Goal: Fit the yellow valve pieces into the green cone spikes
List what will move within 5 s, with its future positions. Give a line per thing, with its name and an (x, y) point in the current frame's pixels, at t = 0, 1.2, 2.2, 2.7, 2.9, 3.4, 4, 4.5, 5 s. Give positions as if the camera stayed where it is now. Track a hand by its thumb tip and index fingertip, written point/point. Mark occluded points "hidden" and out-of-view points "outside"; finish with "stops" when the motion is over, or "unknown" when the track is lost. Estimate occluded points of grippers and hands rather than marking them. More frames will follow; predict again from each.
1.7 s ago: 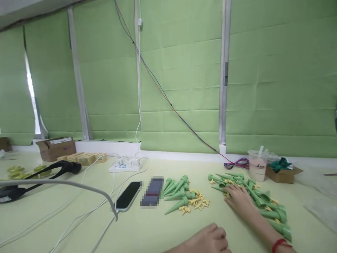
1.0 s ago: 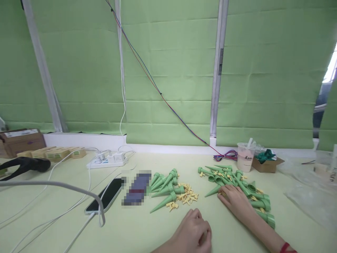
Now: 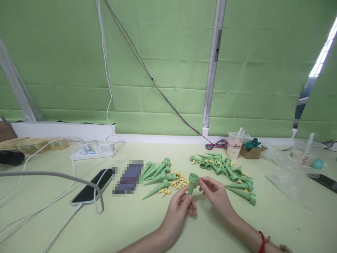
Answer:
green cone spike: (192, 184) (188, 190) (192, 198) (186, 192) (187, 193) (181, 186) (183, 184) stops
yellow valve piece: hidden (193, 192) (200, 197) (191, 194) (190, 192) (188, 189) (189, 189) (188, 188) (188, 184)
left hand: (193, 193)/(196, 195) (193, 190)/(194, 191) (198, 202)/(199, 207) (187, 189)/(194, 201) (187, 189)/(195, 200) (183, 187)/(182, 197) (185, 185)/(181, 197) (185, 185)/(180, 197) (185, 183)/(182, 194)
right hand: (198, 182)/(195, 183) (195, 189)/(200, 198) (196, 188)/(206, 203) (191, 184)/(196, 202) (189, 189)/(197, 203) (185, 191)/(192, 195) (187, 190)/(190, 194) (188, 190)/(188, 193) (189, 186)/(187, 182)

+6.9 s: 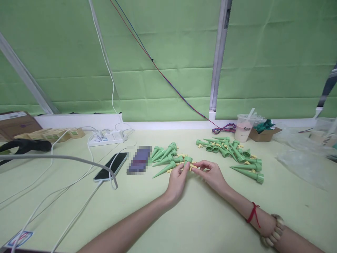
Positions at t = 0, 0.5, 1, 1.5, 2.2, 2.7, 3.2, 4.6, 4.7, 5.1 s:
green cone spike: (186, 162) (178, 159) (186, 162) (192, 165) (192, 165) (194, 167) (197, 168) (181, 165) (182, 168) (188, 167)
left hand: (189, 163)/(191, 172) (180, 157)/(181, 169) (187, 162)/(186, 174) (191, 167)/(190, 179) (190, 168)/(191, 178) (192, 168)/(190, 180) (195, 171)/(196, 175) (179, 181)/(182, 186) (180, 184)/(184, 188) (186, 192)/(187, 192)
right hand: (192, 168)/(193, 167) (195, 167)/(196, 169) (192, 169)/(191, 168) (194, 174)/(202, 176) (194, 170)/(199, 173) (192, 175)/(200, 175) (193, 175)/(207, 172) (184, 177)/(178, 185) (185, 180)/(180, 187) (186, 193)/(186, 190)

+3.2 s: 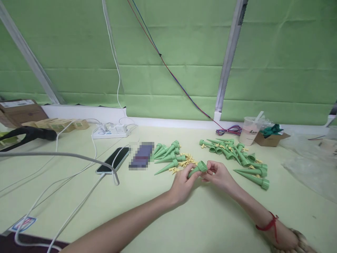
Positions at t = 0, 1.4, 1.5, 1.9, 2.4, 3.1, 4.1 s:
green cone spike: (199, 169) (182, 170) (183, 173) (189, 173) (186, 166) (189, 171) (191, 168)
left hand: (199, 171)/(199, 176) (182, 181)/(185, 186) (183, 184)/(186, 188) (189, 192)/(190, 193) unknown
right hand: (197, 176)/(211, 174) (187, 177)/(181, 184) (188, 180)/(183, 186) (189, 193)/(188, 190) (189, 183)/(186, 183) (189, 191)/(192, 187) (199, 184)/(195, 176)

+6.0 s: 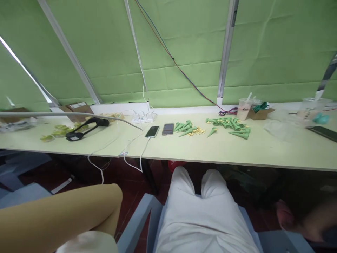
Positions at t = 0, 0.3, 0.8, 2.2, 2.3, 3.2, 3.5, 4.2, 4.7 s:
green cone spike: (212, 131) (212, 131) (210, 130) (197, 141) (195, 141) (193, 141) (193, 140) stops

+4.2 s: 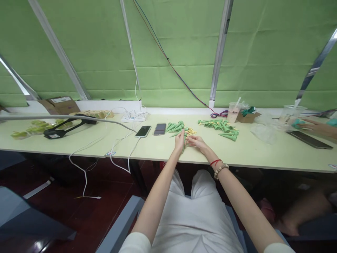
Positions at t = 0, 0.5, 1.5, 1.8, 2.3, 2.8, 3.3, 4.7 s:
right hand: (186, 137)/(186, 138) (186, 139)/(188, 139) (187, 140)/(191, 137) (187, 139)/(187, 139) (194, 135)/(193, 137) (188, 137)/(189, 136) (191, 136)/(195, 139) (189, 135)/(190, 136)

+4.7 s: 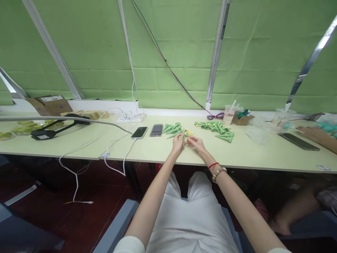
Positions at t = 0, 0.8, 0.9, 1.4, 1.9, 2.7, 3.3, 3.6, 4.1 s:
green cone spike: (185, 139) (175, 123) (175, 122) hidden hidden hidden hidden hidden hidden
yellow valve piece: hidden (190, 137) (185, 139) (183, 137) hidden hidden hidden hidden hidden
green cone spike with yellow valve: hidden hidden hidden hidden (217, 128) (187, 128) stops
left hand: (185, 132)/(185, 136) (176, 118)/(177, 120) (178, 120)/(178, 118) (179, 130)/(182, 128) (187, 139)/(190, 140) (185, 130)/(189, 133) (190, 131)/(187, 132) (190, 131)/(187, 129) (190, 130)/(189, 134)
right hand: (186, 137)/(187, 138) (187, 139)/(187, 138) (185, 141)/(184, 137) (200, 128)/(199, 127) (216, 128)/(215, 127) (195, 134)/(192, 138) (190, 133)/(191, 140) (193, 128)/(193, 137) (193, 128)/(195, 135)

